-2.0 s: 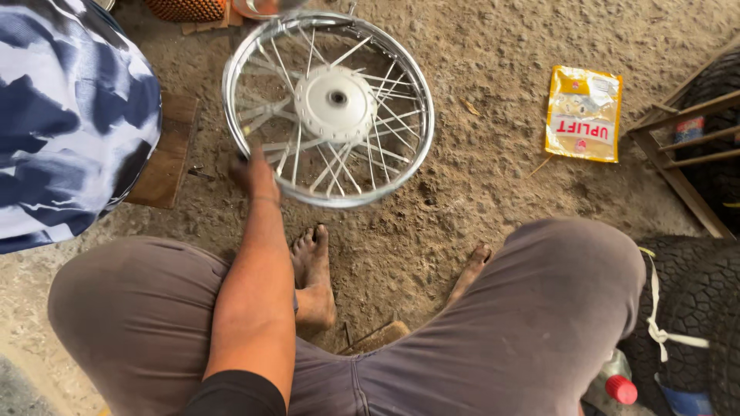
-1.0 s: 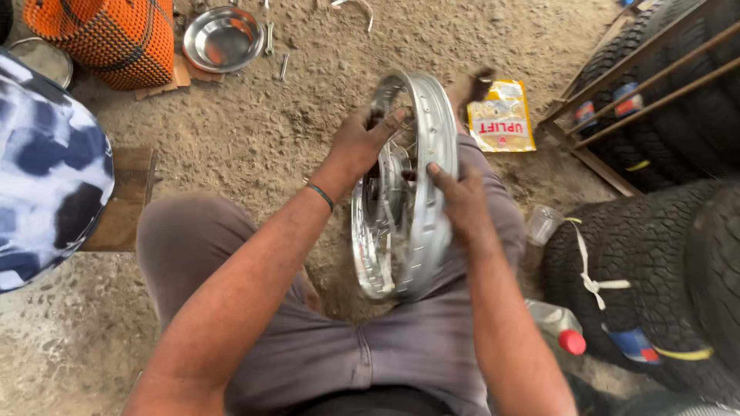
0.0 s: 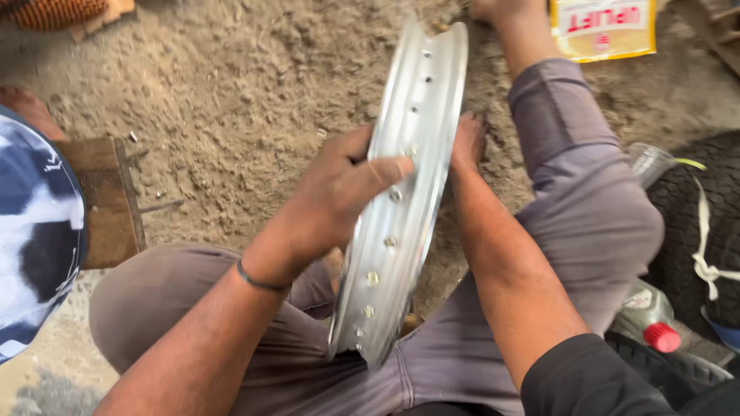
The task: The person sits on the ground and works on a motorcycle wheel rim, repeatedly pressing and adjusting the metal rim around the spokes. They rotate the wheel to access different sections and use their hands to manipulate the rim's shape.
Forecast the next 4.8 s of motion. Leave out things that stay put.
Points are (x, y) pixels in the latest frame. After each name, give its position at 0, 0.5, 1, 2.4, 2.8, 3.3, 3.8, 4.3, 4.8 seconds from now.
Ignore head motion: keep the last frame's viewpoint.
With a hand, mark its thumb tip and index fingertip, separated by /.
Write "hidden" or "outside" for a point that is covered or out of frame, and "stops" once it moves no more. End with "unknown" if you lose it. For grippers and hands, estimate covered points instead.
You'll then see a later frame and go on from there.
silver spoked motorcycle wheel rim: (399, 194) (387, 205) (413, 244) (430, 210) (437, 207) (427, 209) (428, 202) (424, 202) (428, 219)
small flat metal spanner: hidden hidden (490, 249) hidden (503, 196) hidden hidden hidden hidden
left hand: (401, 164)/(412, 159) (401, 178)/(408, 173) (429, 191)/(423, 207) (439, 158)/(445, 174) (451, 160)/(458, 180) (446, 165)/(457, 174) (450, 158)/(441, 183) (448, 161)/(461, 185) (450, 171)/(456, 175)
right hand: (452, 119)/(463, 118) (448, 90)/(456, 87) (484, 218)/(474, 214) (481, 83)/(477, 73) (520, 152)/(512, 157) (489, 114)/(479, 116) (489, 46)/(469, 64) (491, 194)/(494, 194) (481, 65)/(470, 65)

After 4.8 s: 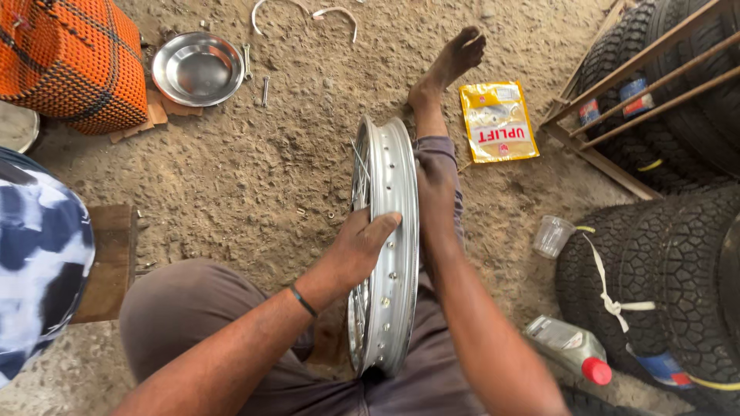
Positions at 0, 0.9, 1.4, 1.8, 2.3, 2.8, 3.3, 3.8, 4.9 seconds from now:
silver spoked motorcycle wheel rim: (385, 247) (382, 235) (379, 234) (384, 236) (382, 235) (384, 239) (383, 248) (384, 243) (388, 251)
right hand: (413, 150)/(407, 151) (401, 166)/(398, 156) (431, 213)/(432, 215) (441, 211)/(445, 214) (430, 203)/(431, 204) (425, 190)/(424, 186) (419, 185)/(420, 175) (418, 173)/(416, 160) (439, 215)/(436, 219)

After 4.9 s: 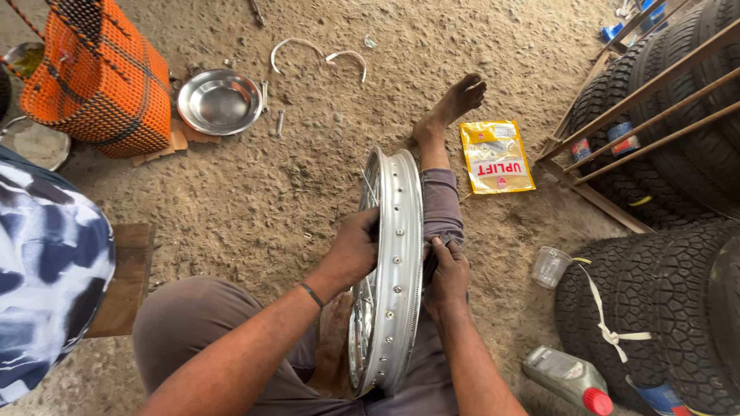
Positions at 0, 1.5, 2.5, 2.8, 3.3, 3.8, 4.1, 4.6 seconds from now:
silver spoked motorcycle wheel rim: (387, 272) (377, 259) (378, 252) (376, 254) (381, 249) (390, 248) (384, 246) (381, 248)
small flat metal spanner: (432, 246) (424, 210) (435, 211) (433, 212) (431, 212) (428, 215) (425, 209) (421, 211)
right hand: (436, 240)/(433, 243) (401, 232)/(403, 219) (403, 232)/(403, 217) (401, 233)/(405, 217) (394, 231)/(397, 217) stops

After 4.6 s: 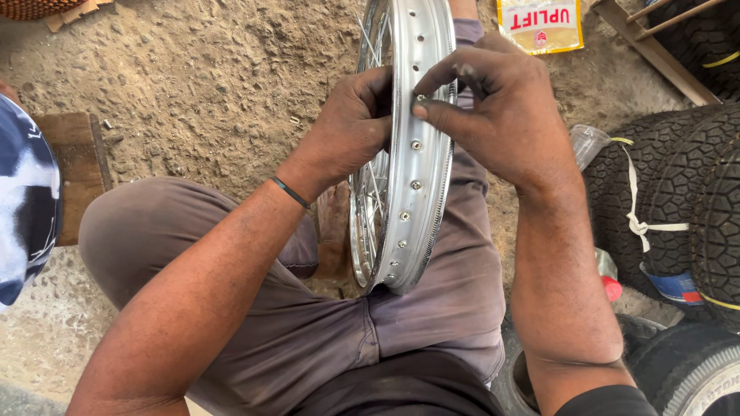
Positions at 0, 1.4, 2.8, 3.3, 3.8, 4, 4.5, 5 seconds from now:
silver spoked motorcycle wheel rim: (404, 136) (427, 132) (402, 139) (406, 133) (411, 133) (412, 127) (406, 127) (417, 125)
small flat metal spanner: (468, 77) (523, 109) hidden hidden hidden (503, 106) (496, 136) (504, 95)
left hand: (419, 113)/(419, 103) (428, 113)/(403, 145) (441, 133)/(415, 142) (436, 129)/(418, 139) (445, 129)/(420, 133) (443, 129)/(418, 133) (441, 128)/(428, 127) (448, 134)/(421, 137)
right hand: (421, 111)/(428, 80) (537, 104)/(524, 104) (476, 130)/(455, 123) outside/(519, 6) (490, 110)/(474, 110) (492, 117)/(484, 115) (545, 90)/(509, 113) (498, 111)/(476, 104)

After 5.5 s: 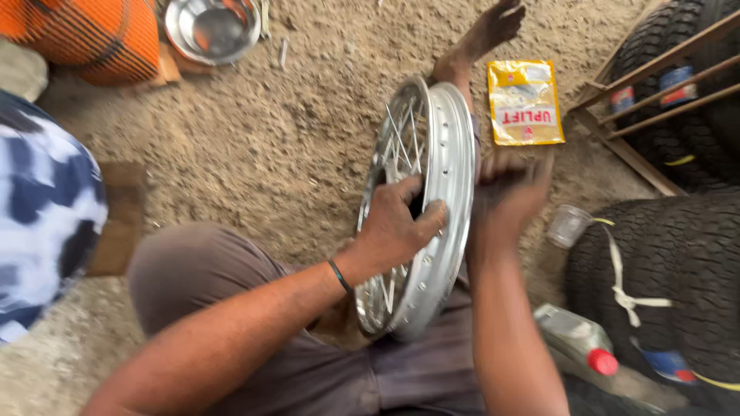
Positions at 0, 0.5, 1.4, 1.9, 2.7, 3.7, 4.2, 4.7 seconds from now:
silver spoked motorcycle wheel rim: (419, 208) (420, 201) (416, 196) (420, 199) (421, 196) (424, 201) (407, 189) (420, 215)
small flat metal spanner: (497, 176) (498, 178) (495, 172) hidden hidden hidden (417, 319) (437, 300)
left hand: (442, 202)/(433, 199) (444, 203)/(428, 200) (443, 205)/(429, 201) (443, 202)/(437, 197) (440, 203)/(438, 199) (439, 203)/(430, 185) (415, 150)/(407, 161) (431, 142)/(429, 135)
right hand: (541, 157)/(502, 174) (494, 180)/(479, 178) (486, 167)/(491, 171) (525, 135)/(515, 138) (458, 217)/(445, 210) (488, 157)/(474, 162) (408, 307)/(409, 303) (409, 286)/(404, 279)

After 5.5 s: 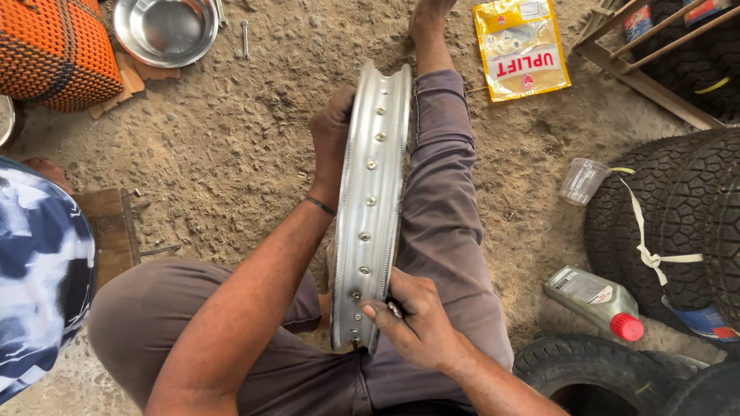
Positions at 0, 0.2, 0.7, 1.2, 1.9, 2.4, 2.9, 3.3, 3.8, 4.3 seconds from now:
silver spoked motorcycle wheel rim: (372, 208) (371, 205) (364, 203) (363, 206) (362, 220) (361, 219) (358, 220) (363, 214) (371, 201) (355, 205)
small flat metal spanner: (394, 309) (394, 307) (390, 310) (384, 220) (376, 96) (374, 99) (371, 101) (407, 80) (526, 225) (508, 172)
left hand: (367, 103)/(374, 102) (375, 113)/(380, 111) (373, 119)/(372, 114) (374, 123)/(374, 111) (368, 116)/(370, 105) (373, 123)/(373, 111) (368, 116)/(370, 109) (369, 125)/(368, 109) (338, 112)/(342, 123) (348, 134)/(358, 146)
right hand: (367, 302)/(361, 286) (366, 304)/(362, 292) (361, 314)/(356, 295) (387, 254)/(393, 235) (371, 129)/(384, 104) (368, 128)/(383, 106) (367, 128)/(386, 109) (409, 91)/(410, 80) (521, 227)/(529, 227) (518, 172)/(506, 170)

